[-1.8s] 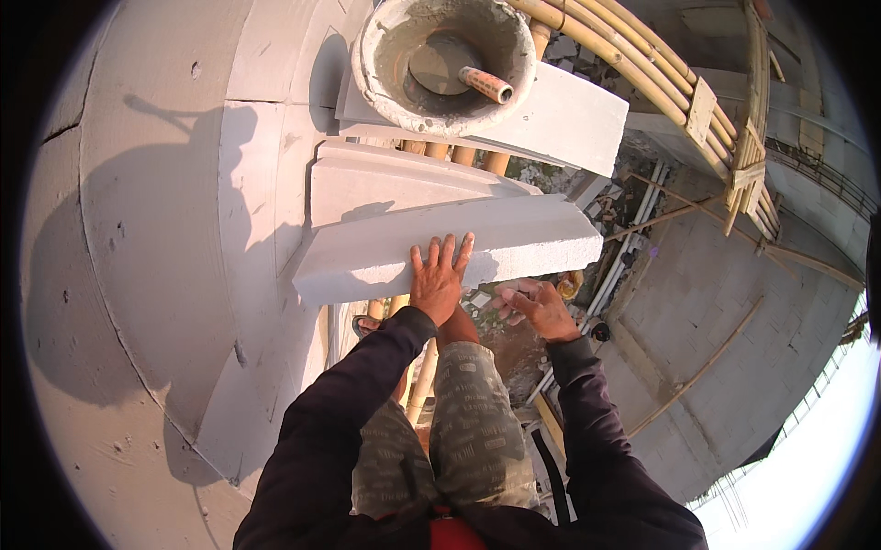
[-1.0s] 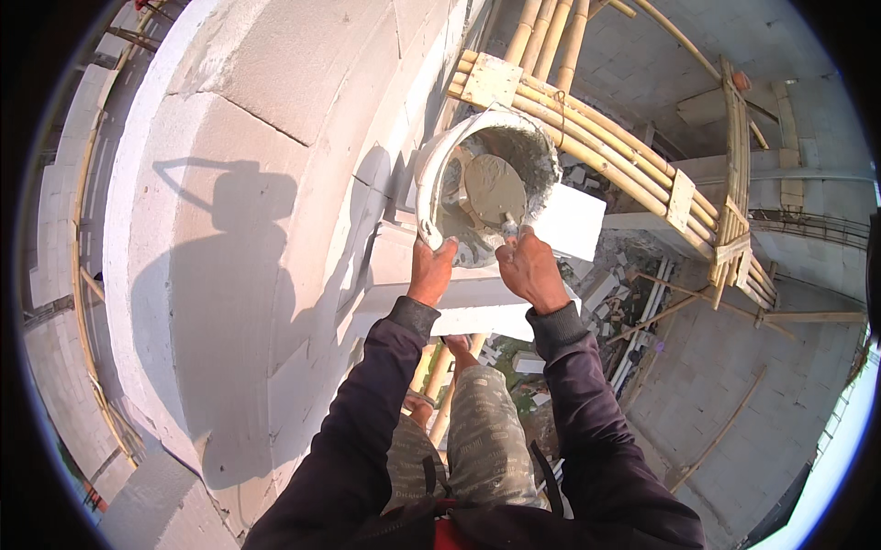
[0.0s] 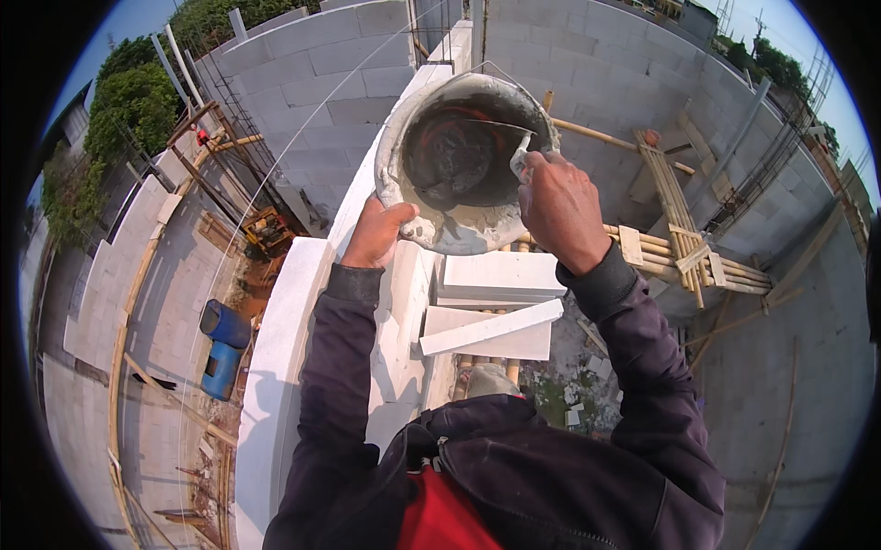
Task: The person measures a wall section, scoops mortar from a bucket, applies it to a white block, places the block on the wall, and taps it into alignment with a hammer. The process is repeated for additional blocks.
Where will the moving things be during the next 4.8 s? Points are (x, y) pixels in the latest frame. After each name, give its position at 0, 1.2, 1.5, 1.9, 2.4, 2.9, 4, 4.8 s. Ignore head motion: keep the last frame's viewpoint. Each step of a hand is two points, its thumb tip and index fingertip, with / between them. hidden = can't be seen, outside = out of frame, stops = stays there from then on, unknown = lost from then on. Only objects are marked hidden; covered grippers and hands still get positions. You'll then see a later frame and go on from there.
mortar bucket: (468, 162) (488, 220) (472, 266) (463, 273) (465, 291) (467, 328) (480, 340) (487, 344)
trowel: (512, 142) (487, 233) (467, 296) (498, 280) (466, 101) (261, 300) (321, 368) (322, 424)
left hand: (413, 207)/(415, 181) (455, 205)/(462, 190) (440, 264)/(442, 248) (436, 304)/(437, 292) (435, 324)/(424, 305) (430, 358)/(427, 340) (436, 374)/(436, 358) (442, 377)/(442, 363)
right hand: (524, 194)/(522, 176) (514, 225)/(516, 227) (496, 282)/(492, 293) (520, 269)/(532, 279) (434, 100)/(435, 112) (178, 309)/(192, 284) (249, 388)/(251, 386) (257, 418)/(249, 421)

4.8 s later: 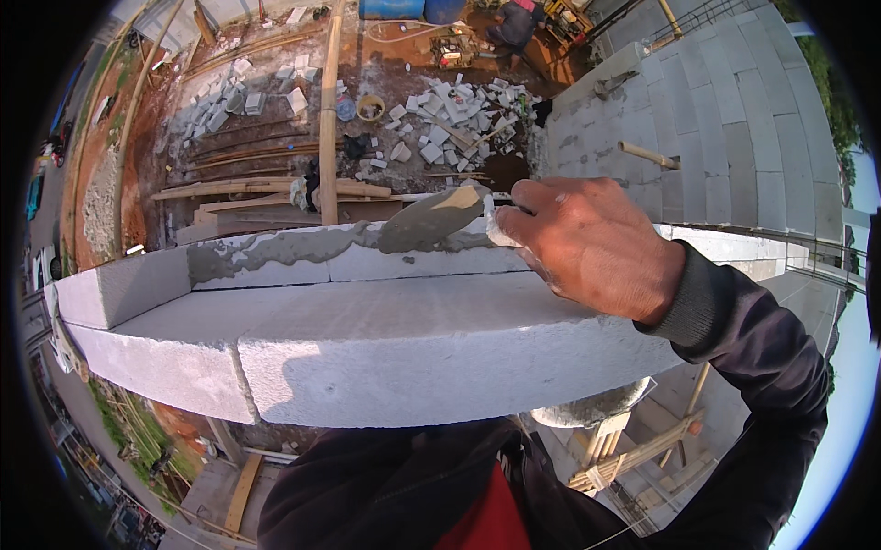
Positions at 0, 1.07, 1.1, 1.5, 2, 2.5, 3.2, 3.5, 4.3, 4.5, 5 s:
mortar bucket: (592, 406) (604, 389) (607, 387) (643, 358) (667, 362) (622, 340) (631, 316) stops
trowel: (452, 216) (538, 154) (535, 151) (669, 78) (749, 355) (635, 330) stops
white concrete block: (553, 305) (553, 305) (553, 305) (553, 305) (553, 305) (553, 305) (566, 350) (553, 339) (671, 457) (703, 474) hidden
left hand: (563, 379)/(569, 364) (582, 389)/(576, 370) (587, 387)/(579, 368) (617, 352)/(609, 336) (634, 349)/(633, 341) (592, 323)/(591, 315) (604, 304)/(591, 297) (529, 285)/(533, 269) (615, 399)/(613, 382) (623, 414)/(637, 392) (754, 507)/(814, 491)
right hand: (538, 244)/(523, 222) (627, 233)/(620, 202) (627, 232)/(620, 202) (831, 291)/(857, 235) (765, 465)/(773, 452) (616, 414)/(618, 413) (558, 347)/(531, 361) (555, 340)/(531, 352) (603, 464)/(610, 462) (607, 474)/(644, 484) (679, 427)/(730, 391)

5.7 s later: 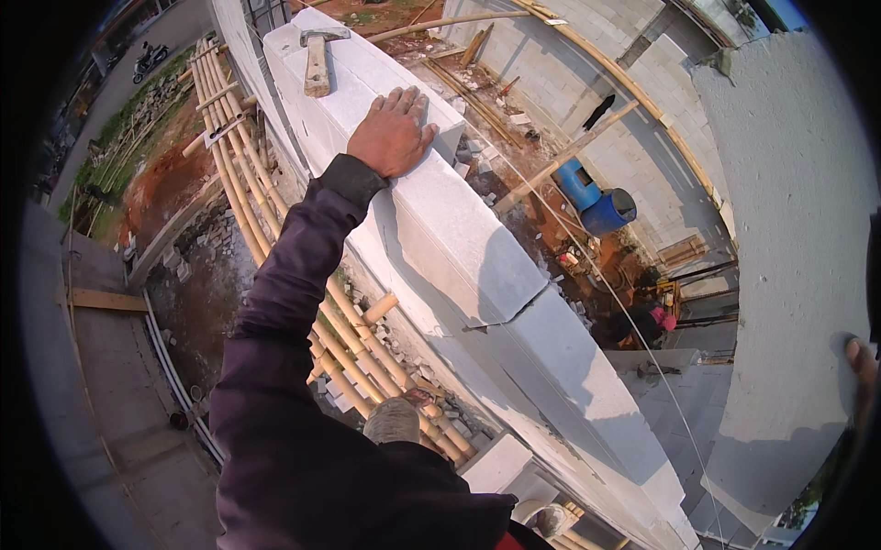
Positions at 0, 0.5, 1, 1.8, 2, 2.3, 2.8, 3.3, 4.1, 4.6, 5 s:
white concrete block: (785, 275) (633, 217) (542, 258) (493, 273) (494, 280) (491, 286) (513, 289) (495, 269) (512, 335) (527, 332) (519, 337)
left hand: (427, 126)/(417, 96) (449, 130)/(442, 95) (457, 127)/(450, 94) stops
right hand: (822, 268)/(851, 245) (696, 290)/(718, 202) (642, 340)/(655, 253) (591, 356)/(610, 257) (603, 361)/(611, 262) (613, 359)/(607, 276) (609, 349)/(612, 274) (593, 323)/(593, 246) outside (674, 396)/(640, 393) (644, 402)/(641, 390)

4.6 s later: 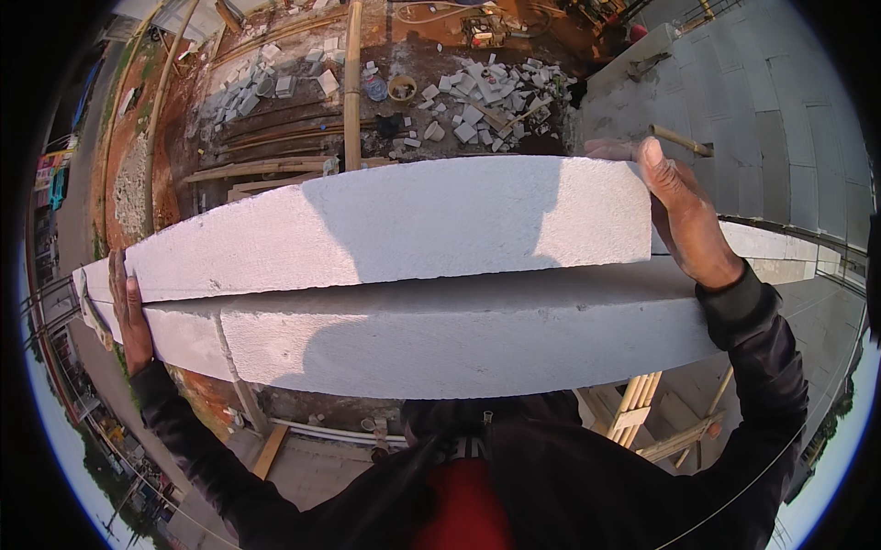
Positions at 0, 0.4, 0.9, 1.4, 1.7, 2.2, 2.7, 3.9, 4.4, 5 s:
white concrete block: (406, 223) (405, 238) (414, 255) (412, 249) (343, 206) (290, 193) (259, 214) stops
wooden-handled hammer: (91, 309) (91, 309) (91, 309) (91, 309) (91, 309) (91, 297) (71, 310) (720, 267) (695, 288) (775, 240)
right hand: (650, 148)/(601, 163) (614, 180)/(594, 165) (619, 190)/(591, 186) (618, 203)/(592, 193) (633, 175)/(634, 162) (664, 117)/(673, 133) (647, 54)/(649, 42) (701, 298)/(752, 249) (678, 296)/(691, 275) (775, 255)/(780, 238)

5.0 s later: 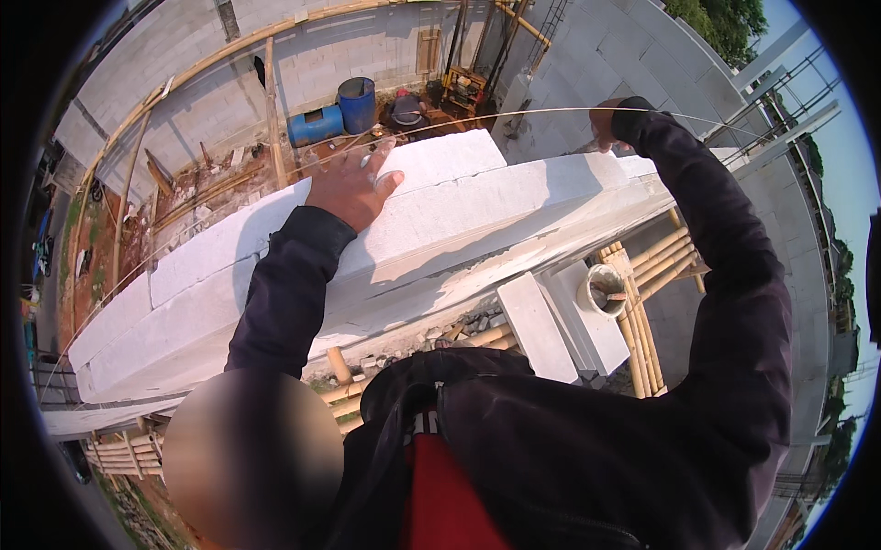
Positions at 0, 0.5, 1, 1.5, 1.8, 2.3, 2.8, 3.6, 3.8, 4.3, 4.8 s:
wooden-handled hammer: (600, 140) (562, 146) (538, 146) (537, 136) (537, 140) (530, 130) (255, 216) (310, 133) (456, 143) (613, 137) (551, 143)
left hand: (394, 180)/(385, 142) (415, 179)/(399, 143) (424, 178)/(407, 142) (418, 173)/(400, 139) (415, 177)/(398, 145) (405, 182)/(384, 143) (171, 277)/(161, 256) (188, 254)/(176, 221) (319, 183)/(315, 169) (416, 165)/(392, 167) (404, 162)/(386, 162)
right hand: (611, 150)/(611, 140) (568, 136)/(566, 127) (550, 146)/(548, 130) (552, 139)/(558, 134) (548, 142)/(556, 134) (558, 126)/(569, 119) (333, 227)/(289, 183) (359, 184)/(362, 133) (472, 195)/(484, 162) (600, 136)/(600, 142) (547, 136)/(554, 148)

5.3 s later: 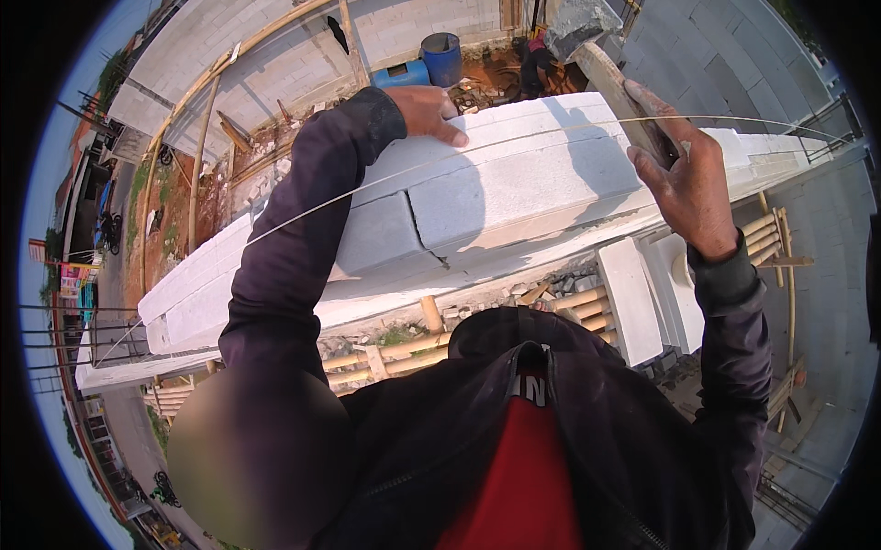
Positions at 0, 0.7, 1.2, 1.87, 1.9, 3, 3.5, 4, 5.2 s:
wooden-handled hammer: (606, 76) (308, 204) (388, 156) (533, 224) (534, 220) (474, 231) (513, 213) (502, 218) (507, 194)
left hand: (468, 143)/(449, 128) (265, 207)/(249, 185) (412, 254)/(373, 209) (377, 277)/(331, 237) (368, 279)/(323, 240) (269, 239)/(240, 215) unknown
right hand: (638, 155)/(636, 98) (369, 207)/(335, 177) (411, 192)/(398, 133) (553, 261)/(524, 248) (552, 259)/(526, 247) (479, 266)/(475, 252) (497, 252)/(488, 243) (499, 253)/(492, 247) (486, 233)/(482, 221)

